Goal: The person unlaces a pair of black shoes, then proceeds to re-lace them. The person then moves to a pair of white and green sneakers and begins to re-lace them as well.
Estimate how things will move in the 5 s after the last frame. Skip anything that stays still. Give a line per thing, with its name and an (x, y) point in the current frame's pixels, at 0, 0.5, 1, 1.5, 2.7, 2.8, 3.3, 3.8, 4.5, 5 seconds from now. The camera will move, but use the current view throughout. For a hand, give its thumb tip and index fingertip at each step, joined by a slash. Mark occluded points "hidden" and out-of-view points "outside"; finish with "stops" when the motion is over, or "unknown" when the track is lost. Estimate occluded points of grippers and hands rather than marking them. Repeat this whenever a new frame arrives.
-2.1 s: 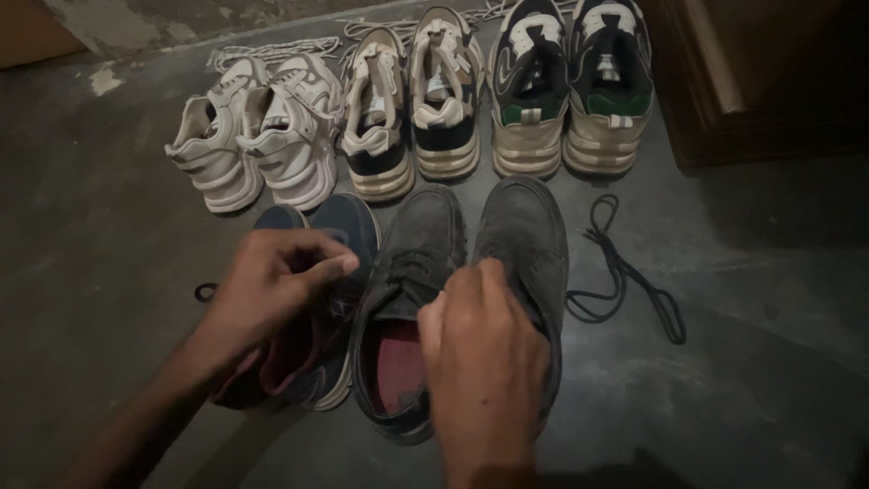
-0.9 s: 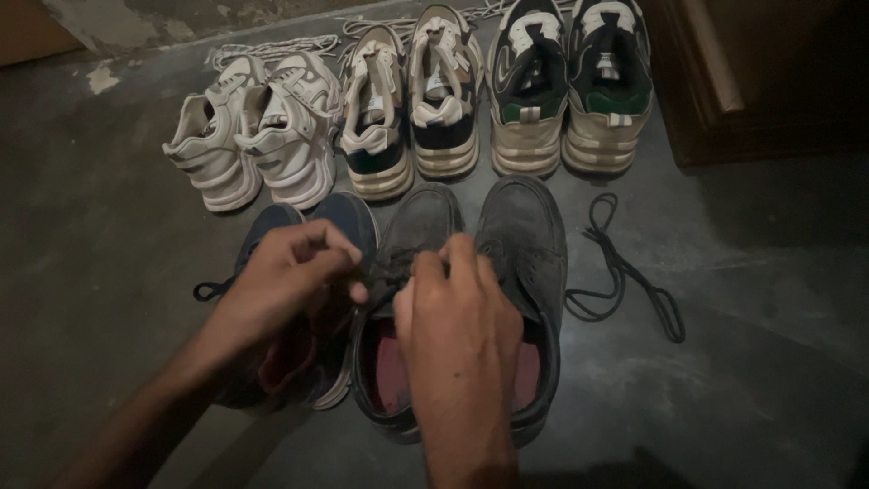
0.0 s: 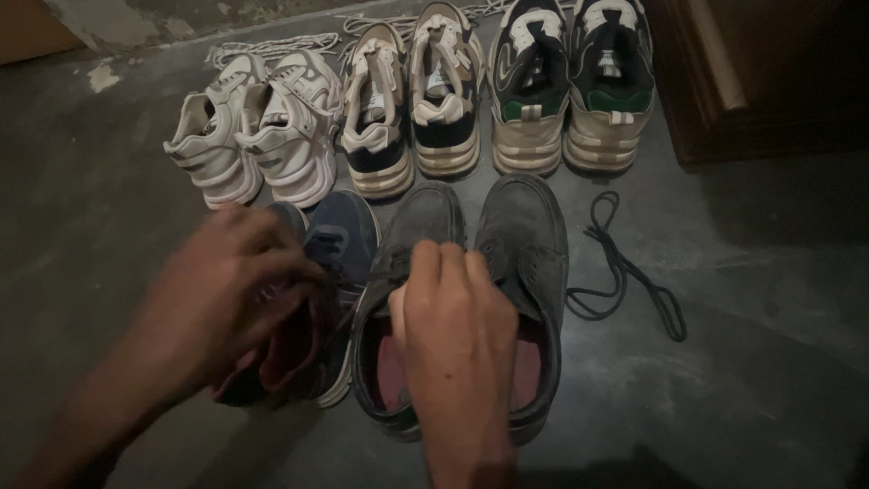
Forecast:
black shoelace: (390, 276) (401, 268) (391, 268) (394, 250) (409, 261) (406, 250) (388, 256) stops
left hand: (303, 302)/(320, 274) (400, 259)/(425, 252) (380, 262)/(391, 250) (384, 277)/(403, 267) (395, 260)/(405, 250) (391, 268)/(401, 241) (370, 256)/(388, 217) (375, 251)/(389, 205) (375, 241)/(398, 236) (370, 238)/(373, 233)
right hand: (411, 285)/(422, 278) (410, 288)/(414, 258) (407, 275)/(411, 248) (407, 251)/(395, 220) (415, 315)/(424, 299) (394, 305)/(406, 279) (392, 264)/(411, 262) (392, 263)/(409, 260) (406, 284)/(415, 270) (398, 281)/(409, 271)

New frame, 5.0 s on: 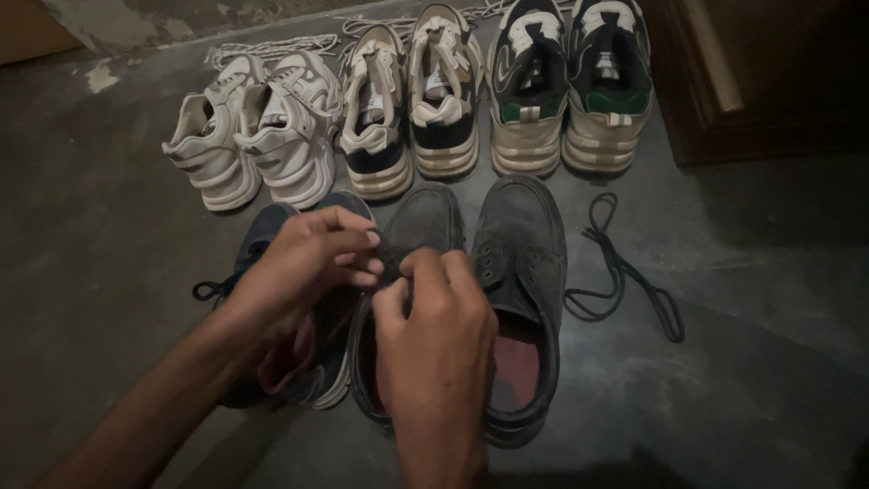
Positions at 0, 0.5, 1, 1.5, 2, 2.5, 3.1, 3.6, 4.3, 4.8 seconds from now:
black shoelace: (390, 262) (389, 256) (388, 263) (388, 271) (385, 266) (388, 276) (397, 275) (404, 274) (434, 266) (430, 278)
left hand: (370, 238)/(373, 233) (374, 228)/(370, 237) (367, 229)/(352, 227) (367, 266)/(377, 264) (355, 230)/(373, 267) (354, 255)/(338, 277) (381, 300)/(396, 238) (354, 342)/(346, 286) (416, 262)/(415, 266) (412, 269)/(401, 281)
right hand: (398, 281)/(409, 271) (388, 278)/(407, 279) (407, 285)/(421, 285) (394, 283)/(403, 260) (401, 282)/(404, 270) (423, 289)/(414, 274) (394, 309)/(414, 266) (409, 344)/(439, 313) (384, 413)/(399, 404) (378, 433)/(393, 437)

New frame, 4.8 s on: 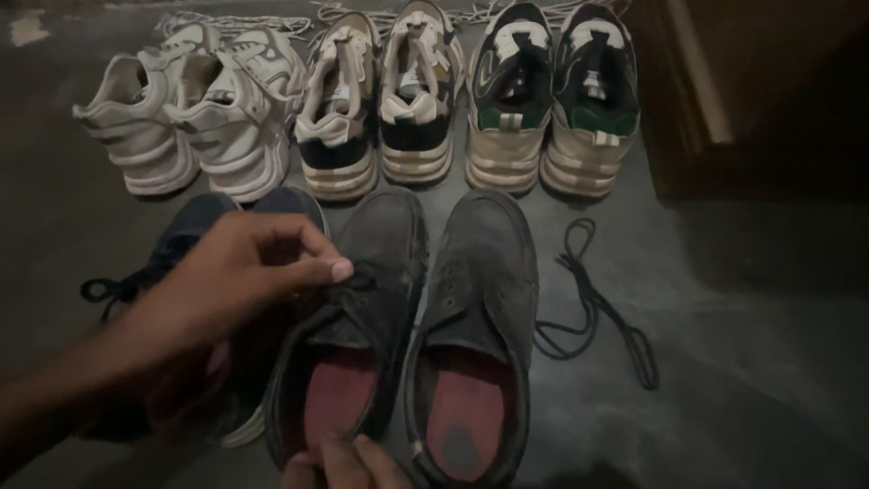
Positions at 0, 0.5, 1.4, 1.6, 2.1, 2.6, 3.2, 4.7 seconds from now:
black shoelace: (591, 302) (591, 302) (577, 252) (582, 259) (531, 255) (619, 391) (470, 282) (438, 282)
left hand: (341, 271)/(330, 283) (319, 221)/(316, 218) (445, 243)/(445, 237) (462, 235)/(461, 229) (497, 258)/(510, 249) (177, 127)/(201, 149) (405, 306)/(432, 274) (415, 284)/(420, 262)
right hand: (292, 455)/(308, 460) (320, 435)/(331, 443) (567, 274)/(587, 267) (580, 274)/(591, 273) (503, 270)/(512, 264) (642, 314)/(635, 302) (474, 297)/(471, 290) (434, 312)/(470, 295)

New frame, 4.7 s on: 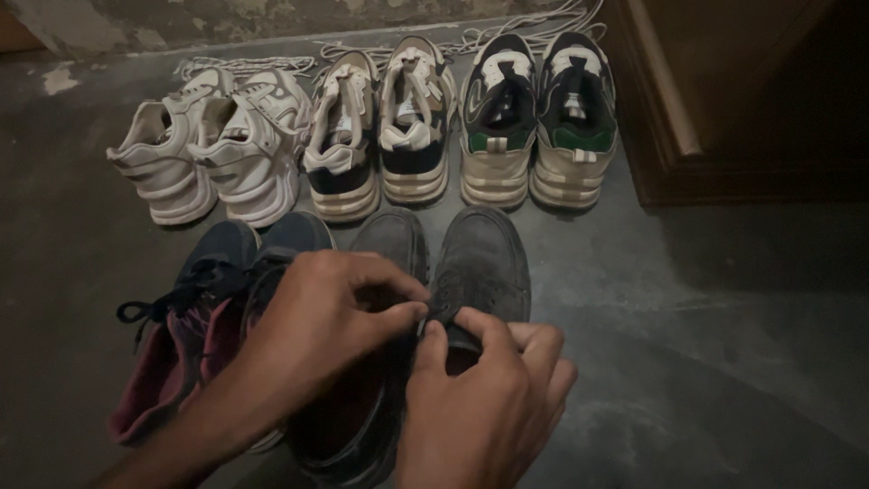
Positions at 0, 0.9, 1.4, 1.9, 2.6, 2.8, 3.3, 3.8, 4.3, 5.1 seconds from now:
black shoelace: (434, 310) (437, 310) (445, 308) (445, 308) (510, 291) (450, 309) (482, 302) (467, 309) (467, 311) (478, 312)
left hand: (415, 314)/(419, 292) (417, 314)/(413, 294) (428, 314)/(426, 294) (421, 340)/(440, 284) (416, 350)/(458, 281) (412, 349)/(454, 279) (409, 348)/(448, 280) (410, 346)/(446, 285) (414, 352)/(448, 285) (260, 426)/(272, 376)
right hand: (433, 340)/(466, 323) (441, 345)/(463, 319) (447, 340)/(461, 315) (451, 325)/(462, 319) (573, 291)/(567, 288) (452, 330)/(467, 286) (517, 281)/(525, 272) (503, 297)/(543, 239) (503, 298)/(500, 290) (503, 315)/(512, 304)

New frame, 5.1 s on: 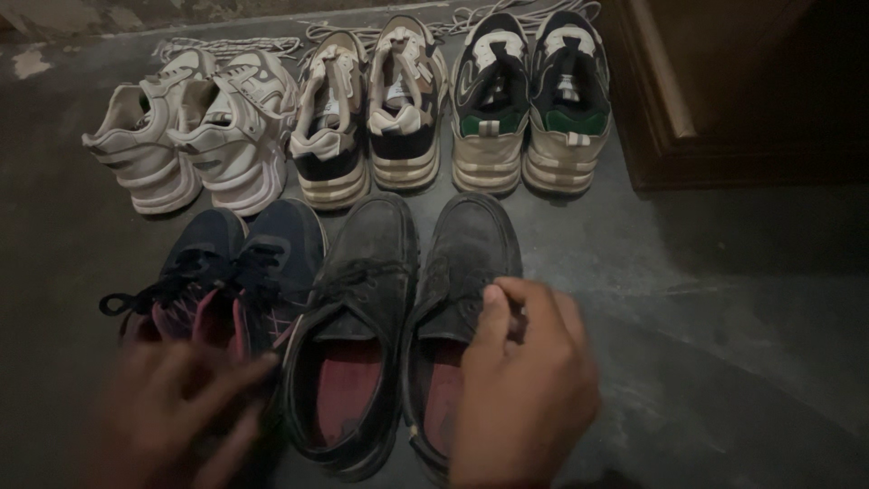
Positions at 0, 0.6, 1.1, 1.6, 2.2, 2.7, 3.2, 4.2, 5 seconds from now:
black shoelace: (468, 293) (467, 294) (464, 296) (462, 299) (434, 310) (440, 301) (440, 293) (434, 291) (429, 298)
left hand: (249, 414)/(259, 363) outside/(237, 474) outside (263, 401)/(262, 422) (300, 271)/(284, 284) (437, 354)/(462, 267) (412, 304)/(454, 275) (415, 274)/(446, 261) (404, 263)/(442, 262)
right hand: (494, 296)/(504, 284) (492, 289)/(501, 286) (489, 291)/(498, 288) (489, 292)/(498, 290) (506, 282)/(517, 266) (451, 308)/(460, 290) (464, 304)/(477, 255) (454, 289)/(474, 267) (460, 299)/(471, 283)

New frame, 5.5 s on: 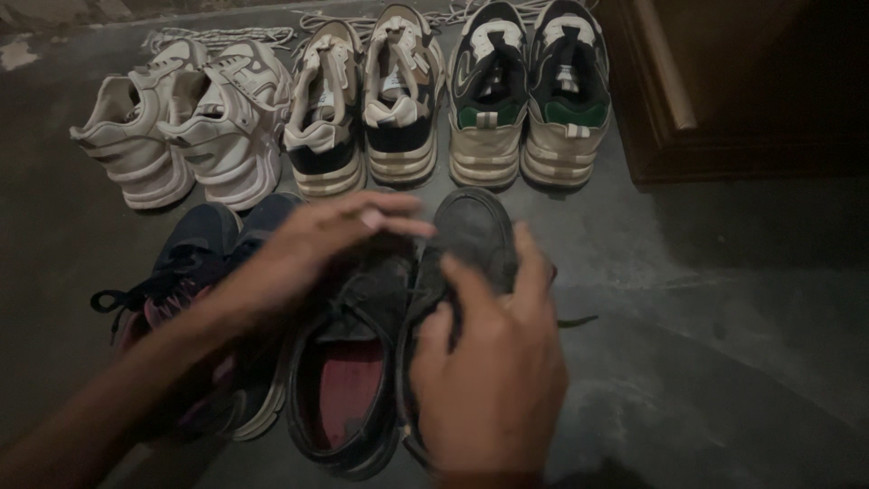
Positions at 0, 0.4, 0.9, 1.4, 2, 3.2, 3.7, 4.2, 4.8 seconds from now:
black shoelace: (421, 288) (415, 291) (425, 289) (420, 290) (417, 290) (414, 292) (414, 293) (417, 296) (442, 297)
left hand: (380, 215)/(418, 208) (231, 194)/(279, 216) (124, 180)/(194, 217) (281, 260)/(302, 184) (246, 312)/(248, 322) (302, 298)/(307, 288) (302, 286)/(291, 262) (285, 272)/(279, 275) (413, 331)/(418, 284)
right hand: (444, 322)/(457, 266) (445, 314)/(456, 287) (449, 314)/(462, 289) (448, 315)/(465, 289) (445, 312)/(463, 294) (453, 316)/(464, 300) (448, 313)/(464, 302) (446, 313)/(464, 305) (451, 309)/(467, 292)

